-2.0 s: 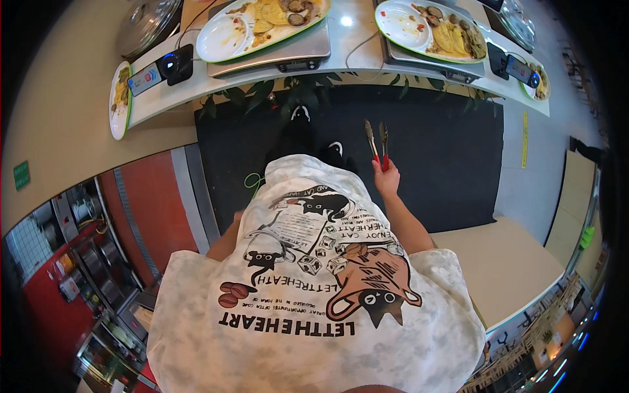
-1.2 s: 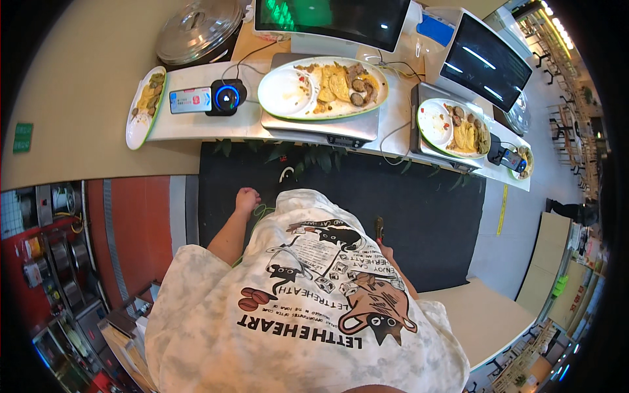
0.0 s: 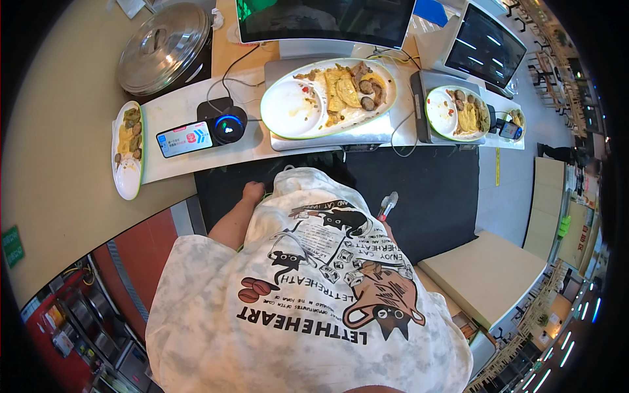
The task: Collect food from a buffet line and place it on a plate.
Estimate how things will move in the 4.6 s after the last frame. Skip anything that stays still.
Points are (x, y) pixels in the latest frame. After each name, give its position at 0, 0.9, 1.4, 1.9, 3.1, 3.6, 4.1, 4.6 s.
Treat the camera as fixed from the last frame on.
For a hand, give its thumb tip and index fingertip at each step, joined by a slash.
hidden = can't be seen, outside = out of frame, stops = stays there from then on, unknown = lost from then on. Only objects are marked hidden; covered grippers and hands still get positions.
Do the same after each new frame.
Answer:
left hand: (262, 186)/(261, 186) (258, 183)/(258, 183) (260, 183)/(263, 182) (260, 183)/(263, 183) (274, 183)/(273, 181) (265, 181)/(267, 181) stops
right hand: (383, 215)/(375, 222) (379, 215)/(380, 224) (381, 221)/(380, 231) (380, 216)/(380, 228) (390, 212)/(388, 223) (383, 214)/(381, 225) (381, 213)/(380, 224) (390, 223)/(388, 233)

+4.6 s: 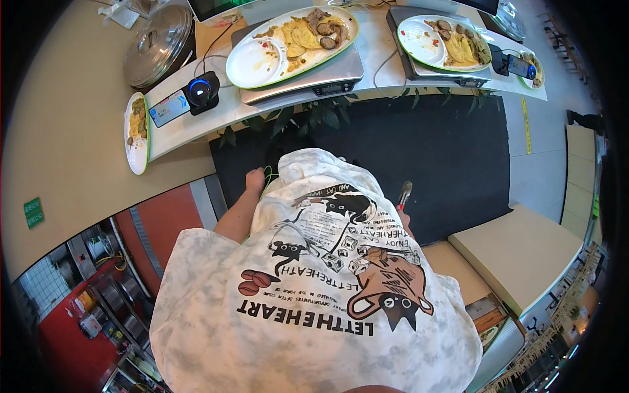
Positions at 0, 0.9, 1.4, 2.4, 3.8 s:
metal tongs with red handles: (404, 196) (401, 193) (399, 183) (400, 184) (392, 188)
left hand: (262, 171)/(263, 174) (257, 168)/(258, 170) (259, 173)/(260, 176) (257, 170)/(259, 172) (250, 182)/(252, 181)
right hand: (397, 206)/(396, 217) (394, 201)/(394, 212) (392, 192)/(391, 204) (395, 193)/(393, 204) (385, 200)/(386, 212)

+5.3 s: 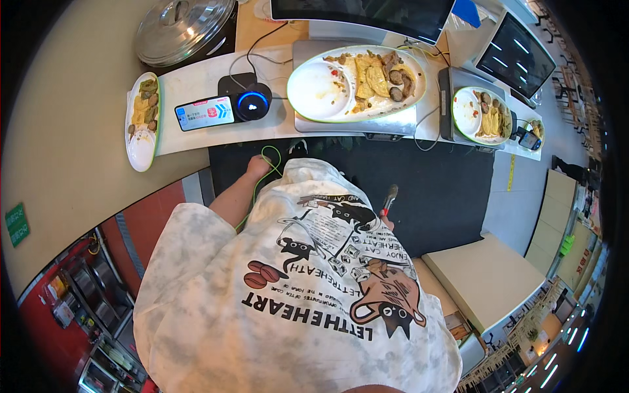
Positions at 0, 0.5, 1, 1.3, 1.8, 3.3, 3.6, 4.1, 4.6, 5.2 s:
metal tongs with red handles: (389, 201) (385, 198) (400, 190) (409, 187) (395, 192) (392, 189) (398, 191) (396, 194) stops
left hand: (268, 164)/(267, 165) (255, 174)/(256, 176) (262, 164)/(263, 166) (262, 166)/(264, 168) (261, 169)/(262, 169) (265, 163)/(266, 166) (264, 171)/(262, 172) (267, 176)/(266, 176) (264, 178)/(266, 178) (264, 171)/(265, 173)
right hand: (381, 210)/(379, 223) (380, 208)/(378, 223) (394, 197)/(391, 209) (402, 195)/(398, 206) (390, 200)/(388, 211) stops

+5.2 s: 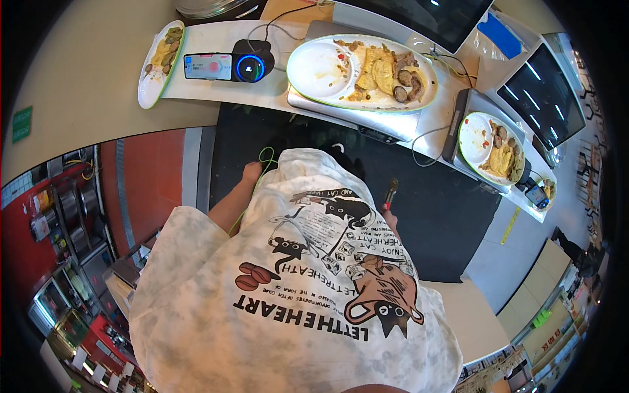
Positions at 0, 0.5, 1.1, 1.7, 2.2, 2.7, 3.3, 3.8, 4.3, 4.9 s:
metal tongs with red handles: (390, 195) (392, 193) (396, 200) (399, 195) (391, 194) (388, 205) (371, 216) (376, 216) (354, 208) (330, 238)
oval green-rimmed plate with omelette and green vegetables: (160, 64) (160, 64) (160, 64) (160, 64) (160, 64) (160, 64) (160, 64) (160, 64) (112, 66) (163, 100)
left hand: (262, 164)/(262, 165) (264, 164)/(263, 166) (264, 166)/(265, 168) (266, 165)/(266, 167) (265, 164)/(266, 165) (258, 172)/(257, 172) (227, 180)/(228, 178) (216, 175)/(218, 175) (160, 104)/(162, 100) (187, 128)/(186, 114)
right hand: (384, 203)/(381, 215) (387, 200)/(385, 212) (390, 206)/(388, 216) (393, 203)/(389, 214) (386, 202)/(383, 215) (377, 214)/(374, 224) (362, 225)/(355, 236) (360, 224)/(355, 236) (345, 216)/(340, 230) (319, 244)/(311, 253)

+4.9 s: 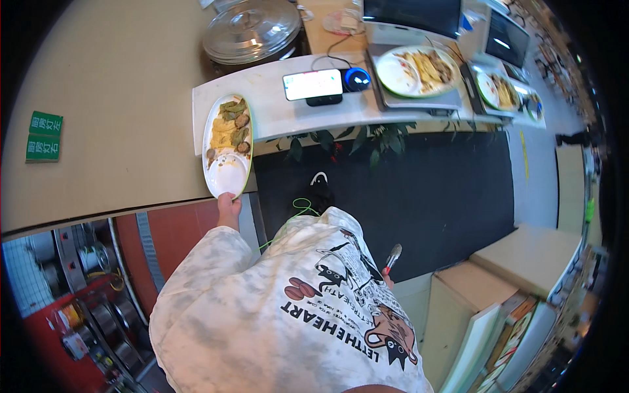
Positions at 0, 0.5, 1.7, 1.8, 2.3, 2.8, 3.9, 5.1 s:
metal tongs with red handles: (391, 259) (437, 299) (427, 315) (424, 316) (438, 326) (508, 286) (526, 273) (527, 269)
oval green-rimmed plate with omelette and green vegetables: (228, 146) (396, 239) (543, 207) (543, 209) (535, 211) (528, 233) (537, 234) (536, 238)
left hand: (232, 194)/(227, 184) (273, 268)/(272, 263) (513, 187)/(513, 183) (514, 189)/(513, 184) (503, 190)/(501, 184) (492, 196)/(489, 193) (499, 201)/(499, 192) (505, 212)/(506, 199)
right hand: (383, 268)/(378, 280) (433, 304)/(427, 312) (421, 315)/(411, 315) (421, 319)/(411, 319) (436, 327)/(429, 328) (503, 299)/(503, 299) (524, 288)/(524, 291) (528, 284)/(526, 285)

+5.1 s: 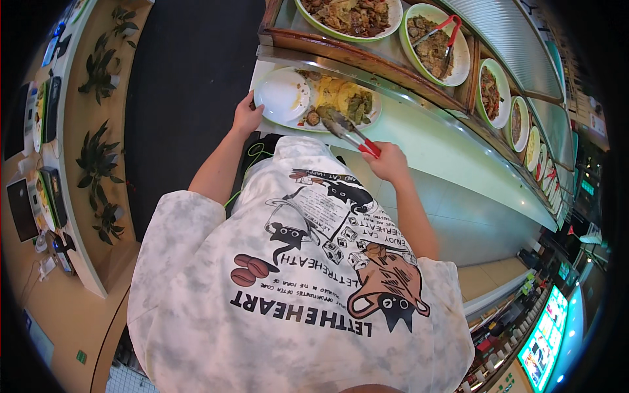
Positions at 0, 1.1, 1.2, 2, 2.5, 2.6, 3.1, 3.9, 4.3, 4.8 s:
metal tongs with red handles: (352, 135) (390, 114) (403, 105) (439, 125) (401, 173) (408, 168) (386, 192) (379, 204) (379, 217) (418, 165)
oval green-rimmed plate with omelette and green vegetables: (316, 100) (325, 105) (328, 104) (317, 97) (292, 90) (281, 84) (291, 54) (327, 46) (327, 59) (315, 61)
left hand: (263, 107)/(257, 91) (281, 111)/(277, 95) (280, 112)/(277, 95) (262, 110)/(263, 95) (241, 132)/(240, 120) (240, 132)/(239, 118) (257, 94)/(252, 87) (294, 82)/(285, 75) (289, 90)/(283, 84) (277, 99)/(271, 93)
right hand: (366, 154)/(373, 152) (395, 144)/(396, 144) (407, 138)/(406, 140) (434, 143)/(424, 150) (396, 181)/(389, 189) (402, 179)/(396, 187) (382, 196)/(377, 202) (376, 210)/(369, 220) (382, 208)/(375, 215) (415, 168)/(410, 176)

